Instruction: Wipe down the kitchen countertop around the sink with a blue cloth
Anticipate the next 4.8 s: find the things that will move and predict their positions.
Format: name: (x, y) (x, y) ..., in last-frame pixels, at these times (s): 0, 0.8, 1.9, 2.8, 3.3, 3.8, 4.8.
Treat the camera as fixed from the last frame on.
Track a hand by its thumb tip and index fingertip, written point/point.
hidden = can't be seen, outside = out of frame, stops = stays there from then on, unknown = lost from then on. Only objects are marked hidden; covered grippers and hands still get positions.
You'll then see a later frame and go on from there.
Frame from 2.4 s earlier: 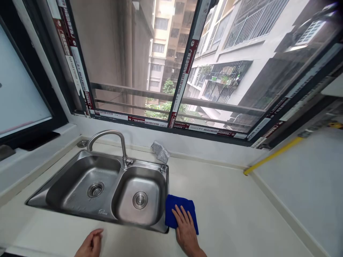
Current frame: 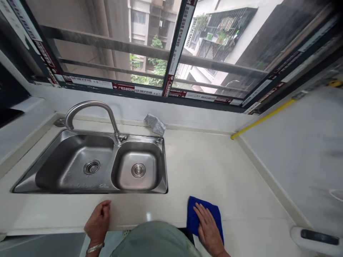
blue cloth: (205, 218) (214, 215) (214, 204) (266, 206) (271, 207) (236, 209) (196, 204)
right hand: (202, 225)/(195, 208) (210, 221)/(203, 203) (209, 210)/(210, 198) (266, 210)/(264, 200) (266, 206)/(268, 199) (229, 212)/(237, 201) (189, 209)/(186, 192)

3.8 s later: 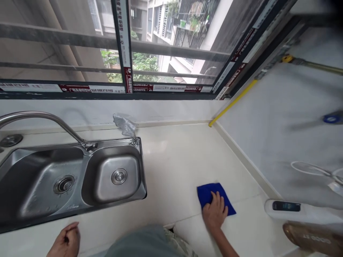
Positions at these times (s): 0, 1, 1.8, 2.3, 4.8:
blue cloth: (215, 199) (174, 205) (129, 217) (115, 220) outside
right hand: (209, 204)/(215, 192) (169, 211)/(164, 195) (117, 230)/(115, 208) (133, 218)/(124, 214) unknown

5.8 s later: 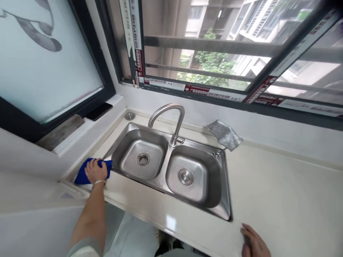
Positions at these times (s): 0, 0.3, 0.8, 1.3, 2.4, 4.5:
blue cloth: (93, 171) (94, 170) (111, 183) (147, 192) (149, 185) (162, 162)
left hand: (102, 162)/(99, 159) (105, 161)/(98, 157) (124, 175)/(116, 168) (162, 191)/(157, 180) (163, 183)/(157, 173) (171, 159)/(163, 148)

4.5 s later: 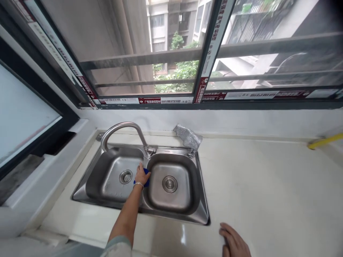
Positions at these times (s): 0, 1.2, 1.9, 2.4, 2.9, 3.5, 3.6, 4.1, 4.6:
blue cloth: (143, 178) (130, 199) (189, 195) (244, 218) (239, 213) (248, 195) (247, 198) (241, 203) (244, 204)
left hand: (149, 173)/(140, 163) (143, 200)/(135, 189) (191, 186)/(191, 182) (203, 207)/(200, 189) (141, 230)/(143, 223) (139, 229)/(141, 225) (139, 230)/(142, 226) (142, 230)/(144, 225) (143, 230)/(146, 225)
right hand: (227, 247)/(220, 233) (226, 245)/(219, 231) (232, 247)/(223, 240) outside (230, 211)/(226, 195) (251, 188)/(261, 183) (249, 187)/(259, 188) (250, 190)/(254, 183) (255, 189)/(259, 184)

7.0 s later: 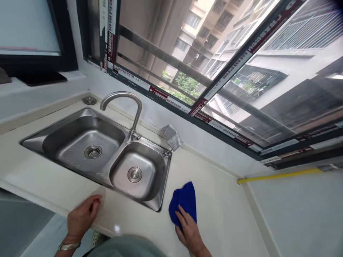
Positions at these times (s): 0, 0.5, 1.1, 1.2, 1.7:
right hand: (180, 226)/(176, 214) (179, 204)/(183, 209) (202, 185)/(201, 180) (190, 197)/(189, 197) (183, 225)/(179, 215)

